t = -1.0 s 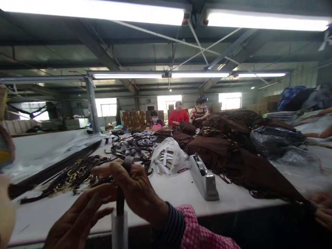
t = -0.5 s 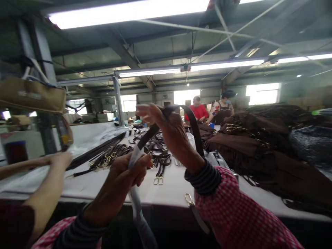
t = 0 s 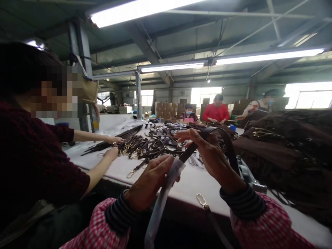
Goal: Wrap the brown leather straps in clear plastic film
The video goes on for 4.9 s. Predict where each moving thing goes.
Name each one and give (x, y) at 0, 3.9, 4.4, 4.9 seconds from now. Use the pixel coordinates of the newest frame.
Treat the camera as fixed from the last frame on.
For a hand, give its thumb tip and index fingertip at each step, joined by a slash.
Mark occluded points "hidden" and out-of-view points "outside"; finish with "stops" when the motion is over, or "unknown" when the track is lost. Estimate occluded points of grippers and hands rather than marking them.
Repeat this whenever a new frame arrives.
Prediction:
brown leather strap with metal clasps: (200, 137) hidden (176, 118) (177, 122)
clear plastic film sleeve: (162, 201) hidden (159, 171) (162, 188)

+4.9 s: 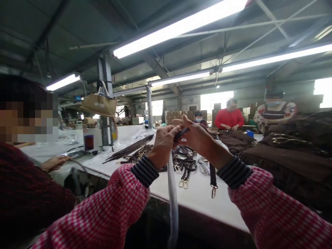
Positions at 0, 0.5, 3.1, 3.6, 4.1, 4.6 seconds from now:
brown leather strap with metal clasps: (183, 133) (195, 98) (199, 143) (191, 156) (229, 160) (246, 127)
clear plastic film sleeve: (172, 190) (175, 179) (202, 147) (315, 175) (242, 166) (229, 202)
left hand: (184, 124)/(182, 132) (186, 118)/(189, 125) unknown
right hand: (180, 115)/(171, 124) (196, 66)/(182, 86) (243, 182)/(243, 195) outside outside outside

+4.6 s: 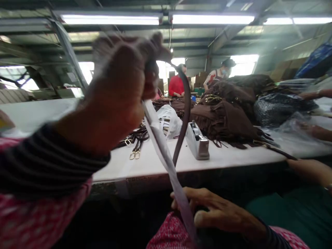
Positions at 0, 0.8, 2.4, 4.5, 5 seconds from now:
brown leather strap with metal clasps: (184, 83) (175, 107) (171, 66) (145, 124) (135, 133)
clear plastic film sleeve: (169, 163) (176, 187) (170, 138) (146, 129) (135, 133)
right hand: (194, 231)/(175, 207) (176, 68)/(174, 67) unknown

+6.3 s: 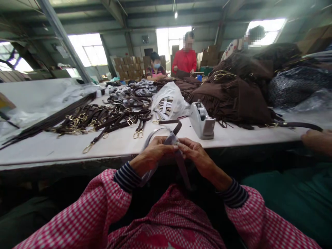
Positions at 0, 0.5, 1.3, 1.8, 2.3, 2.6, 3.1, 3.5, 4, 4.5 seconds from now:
brown leather strap with metal clasps: (172, 137) (170, 137) (175, 130) (200, 101) (179, 33) (148, 77) (166, 58) (149, 59) (153, 100) (155, 110)
clear plastic film sleeve: (166, 138) (163, 134) (182, 148) (164, 166) (164, 144) (151, 116) (166, 116) (153, 86) (154, 111) (156, 121)
left hand: (183, 148)/(179, 148) (183, 146)/(178, 147) (180, 135)/(175, 147) (198, 116)/(193, 132) (168, 51)/(178, 78) unknown
right hand: (176, 145)/(173, 145) (175, 150)/(173, 158) (182, 156)/(179, 159) (218, 64)/(179, 81) unknown

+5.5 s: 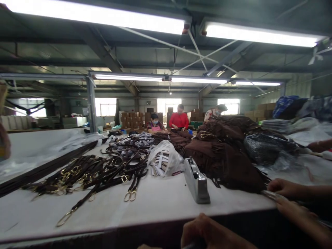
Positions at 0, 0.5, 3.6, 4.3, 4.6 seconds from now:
brown leather strap with metal clasps: (195, 245) outside hidden (156, 213) outside
clear plastic film sleeve: (195, 245) outside hidden (157, 217) outside

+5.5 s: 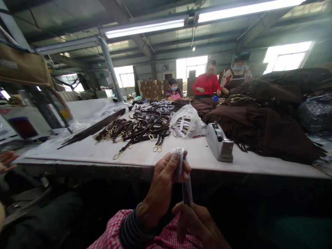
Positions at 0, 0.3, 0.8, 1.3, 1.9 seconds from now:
brown leather strap with metal clasps: (182, 166) (187, 179) (188, 190) (192, 155) (178, 175)
clear plastic film sleeve: (182, 166) (188, 181) (188, 190) (192, 156) (180, 177)
left hand: (179, 152)/(189, 158) (198, 191)/(193, 187) (192, 184)/(192, 202) (197, 150)/(205, 148) (190, 195)/(180, 185)
right hand: (184, 202)/(172, 212) (199, 215)/(196, 215) (194, 175)/(190, 188) (188, 185)/(180, 190) (202, 186)/(198, 182)

